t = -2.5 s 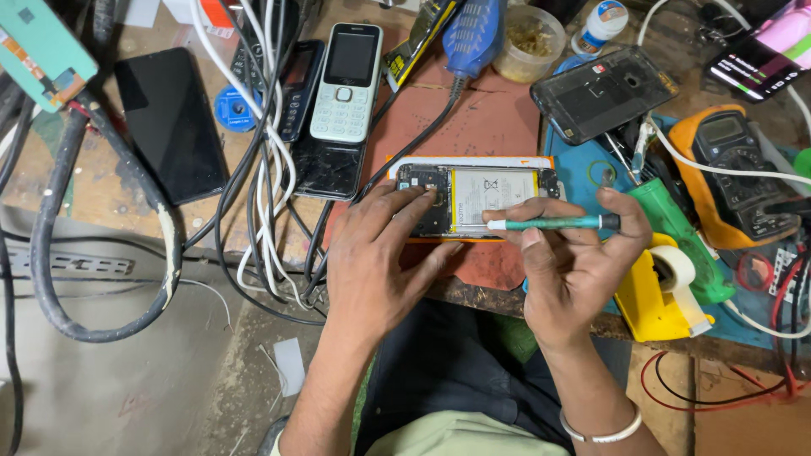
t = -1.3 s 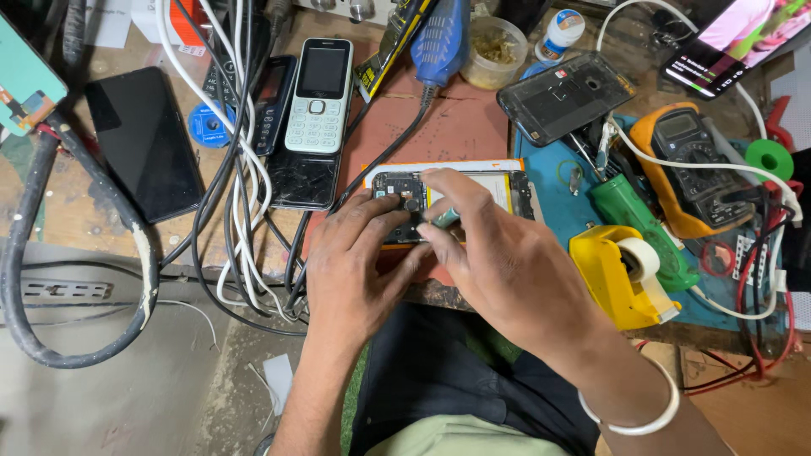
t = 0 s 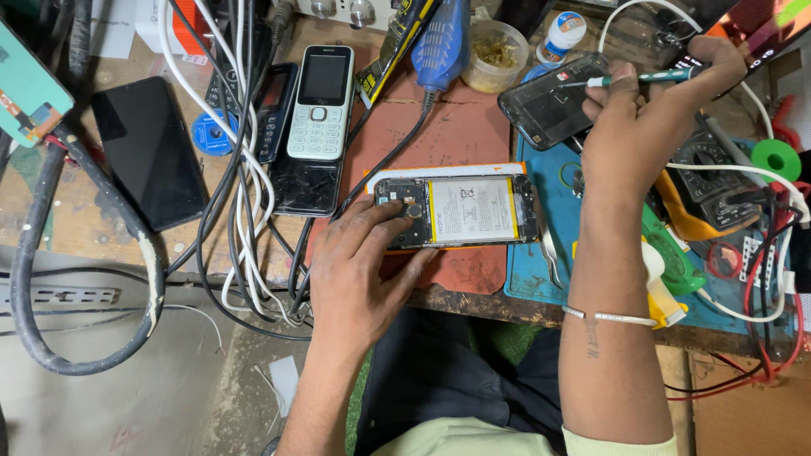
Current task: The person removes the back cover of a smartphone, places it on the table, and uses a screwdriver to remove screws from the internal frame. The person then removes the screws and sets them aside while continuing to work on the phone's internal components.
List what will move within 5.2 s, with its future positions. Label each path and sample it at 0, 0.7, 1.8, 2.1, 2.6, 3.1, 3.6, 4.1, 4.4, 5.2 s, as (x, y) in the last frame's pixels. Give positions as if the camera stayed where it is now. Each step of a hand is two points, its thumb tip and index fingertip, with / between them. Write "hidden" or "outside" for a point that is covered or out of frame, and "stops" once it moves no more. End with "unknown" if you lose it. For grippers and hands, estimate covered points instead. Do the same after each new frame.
teal precision screwdriver: (644, 79) (588, 99) (469, 171) (470, 171) (450, 172) (389, 176) (384, 166) (679, 77) (671, 79) (649, 86)
left hand: (430, 252)/(407, 219) (433, 253)/(410, 219) (440, 257)/(415, 223) (439, 256)/(416, 224) (437, 259)/(413, 221) (427, 258)/(405, 218) (430, 260)/(405, 220) (431, 254)/(409, 221) (431, 255)/(409, 222) (439, 246)/(380, 178)
right hand: (623, 76)/(682, 55) (583, 110)/(650, 75) (449, 176)/(491, 138) (449, 178)/(490, 138) (429, 186)/(464, 139) (376, 192)/(374, 124) (358, 185)/(378, 109) (661, 70)/(746, 43) (646, 78)/(719, 47) (628, 81)/(716, 53)

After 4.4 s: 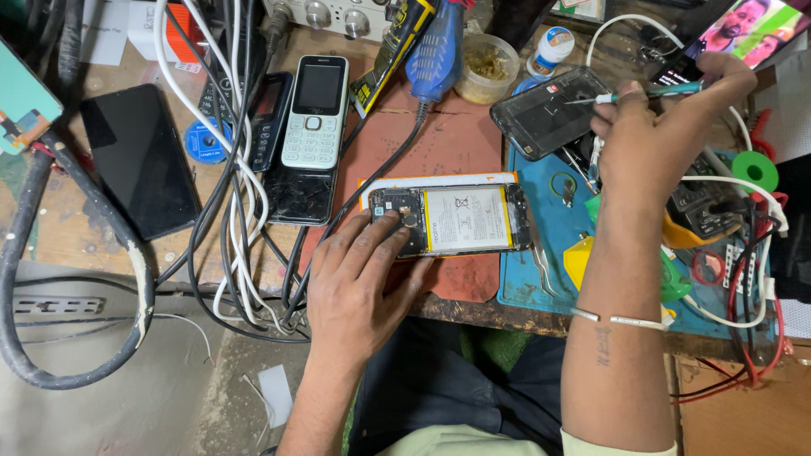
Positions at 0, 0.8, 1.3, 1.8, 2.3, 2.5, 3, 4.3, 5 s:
teal precision screwdriver: (655, 92) (635, 99) (491, 219) (475, 221) (471, 224) (472, 225) (442, 238) (672, 68) (638, 78)
left hand: (424, 262)/(403, 230) (432, 254)/(374, 187) (417, 263)/(331, 179) (419, 263)/(331, 177) (419, 260)/(335, 177) (417, 260)/(337, 176) (409, 259)/(336, 177) (406, 259)/(333, 182) (409, 258)/(341, 183)
right hand: (632, 91)/(700, 63) (615, 94)/(697, 68) (469, 228)/(531, 184) (454, 230)/(509, 192) (453, 232)/(503, 197) (453, 234)/(503, 199) (413, 243)/(457, 207) (655, 64)/(780, 55) (623, 75)/(674, 54)

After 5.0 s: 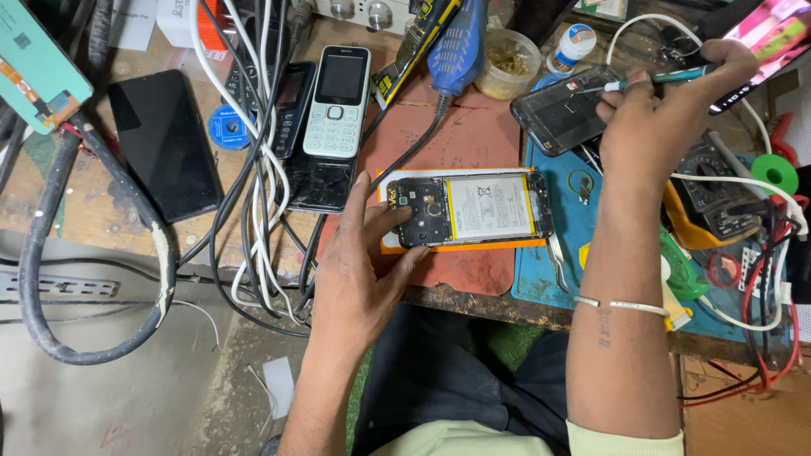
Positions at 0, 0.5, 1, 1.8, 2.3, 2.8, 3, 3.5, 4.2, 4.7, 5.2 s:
teal precision screwdriver: (656, 79) (657, 80) (548, 166) (490, 192) (479, 172) (484, 170) (469, 175) (441, 159) (426, 165) (422, 160) (526, 200)
left hand: (422, 252)/(358, 174) (425, 253)/(362, 175) (428, 255)/(411, 229) (429, 259)/(411, 240) (428, 258)/(411, 239) (431, 258)/(416, 237) (431, 260)/(415, 238) (427, 257)/(410, 239) (437, 257)/(409, 245) (433, 257)/(407, 244) (434, 257)/(420, 229)
right hand: (641, 75)/(695, 56) (646, 80)/(700, 55) (543, 168)/(611, 129) (479, 201)/(528, 169) (462, 184)/(507, 130) (467, 182)/(512, 133) (448, 187)/(487, 132) (417, 178)/(442, 114) (411, 193)/(410, 119) (406, 206)/(429, 119) (496, 229)/(583, 162)

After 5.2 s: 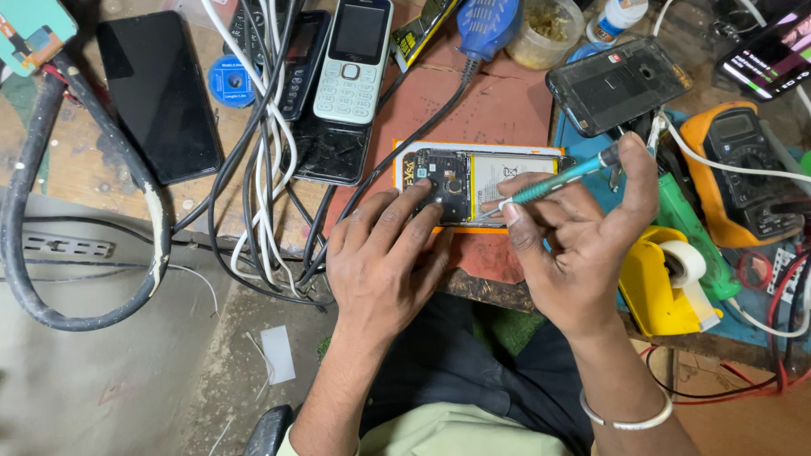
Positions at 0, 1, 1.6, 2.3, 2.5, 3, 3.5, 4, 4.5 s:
teal precision screwdriver: (553, 184) (501, 196) (486, 195) (482, 187) (481, 188) (473, 193) (451, 200) (488, 147) (484, 139)
left hand: (445, 238)/(434, 208) (446, 237)/(440, 206) (443, 241)/(439, 207) (445, 238)/(373, 167) (446, 237)/(375, 167) (445, 240)/(378, 172) (439, 241)/(380, 171) (448, 236)/(411, 220) (451, 238)/(418, 226)
right hand: (515, 213)/(625, 145) (476, 214)/(529, 159) (476, 220)/(517, 166) (453, 218)/(522, 143) (455, 222)/(524, 151) (442, 213)/(506, 147) (439, 232)/(486, 166) (467, 185)/(541, 103) (453, 168)/(526, 88)

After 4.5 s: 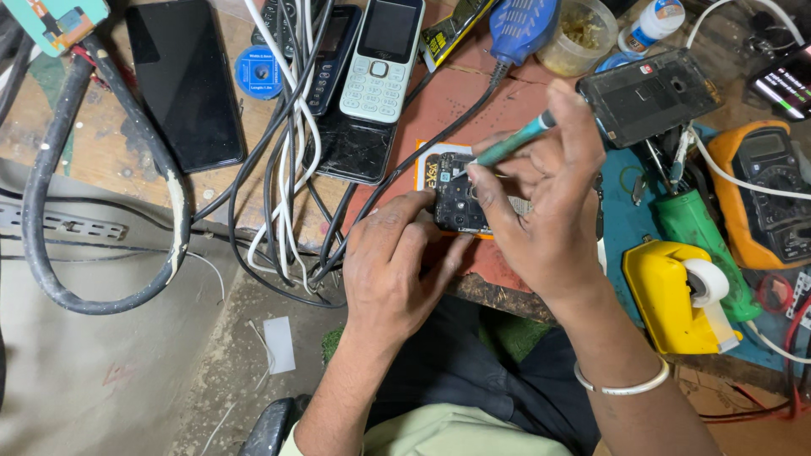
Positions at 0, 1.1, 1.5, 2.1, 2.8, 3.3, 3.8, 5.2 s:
teal precision screwdriver: (509, 144) (491, 126) (483, 124) (561, 101) (633, 161) (783, 285) outside outside
opened smartphone with exposed battery: (509, 198) (512, 197) (515, 197) (519, 196) (515, 199) (504, 201) (479, 198) (485, 200)
left hand: (466, 242)/(435, 229) (467, 244)/(441, 227) (469, 243)/(444, 221) (469, 240)/(454, 209) (462, 241)/(449, 212) (440, 243)/(429, 210) (409, 233)/(396, 211) (414, 234)/(406, 208)
right hand: (474, 171)/(559, 96) (457, 154)/(524, 67) (445, 161)/(509, 67) (516, 125)/(622, 45) (594, 188)/(748, 124) outside outside outside

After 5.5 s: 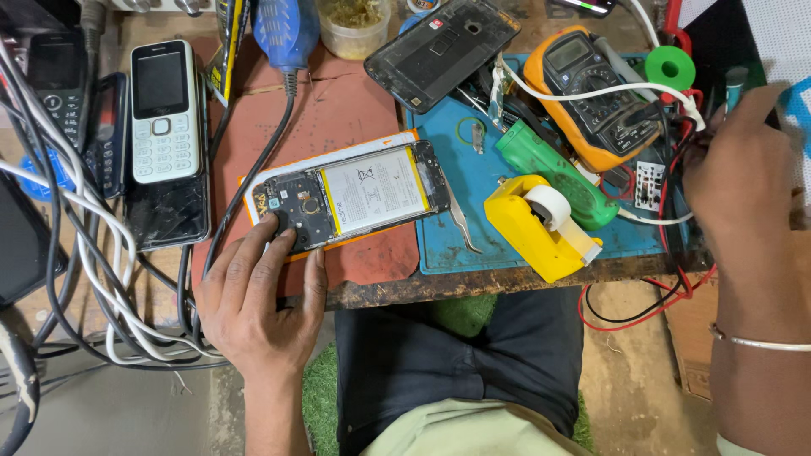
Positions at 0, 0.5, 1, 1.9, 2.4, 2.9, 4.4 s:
teal precision screwdriver: (732, 94) (738, 109) (727, 99) (560, 190) (456, 247) (515, 272) (515, 244)
left hand: (312, 253)/(288, 235) (318, 254)/(293, 234) (322, 252)/(295, 233) (328, 249)/(301, 230) (358, 285)/(334, 268) (383, 293)/(369, 273) (368, 308)/(343, 301)
right hand: (703, 139)/(774, 87) (708, 139)/(755, 119) (691, 142)/(738, 116) unknown

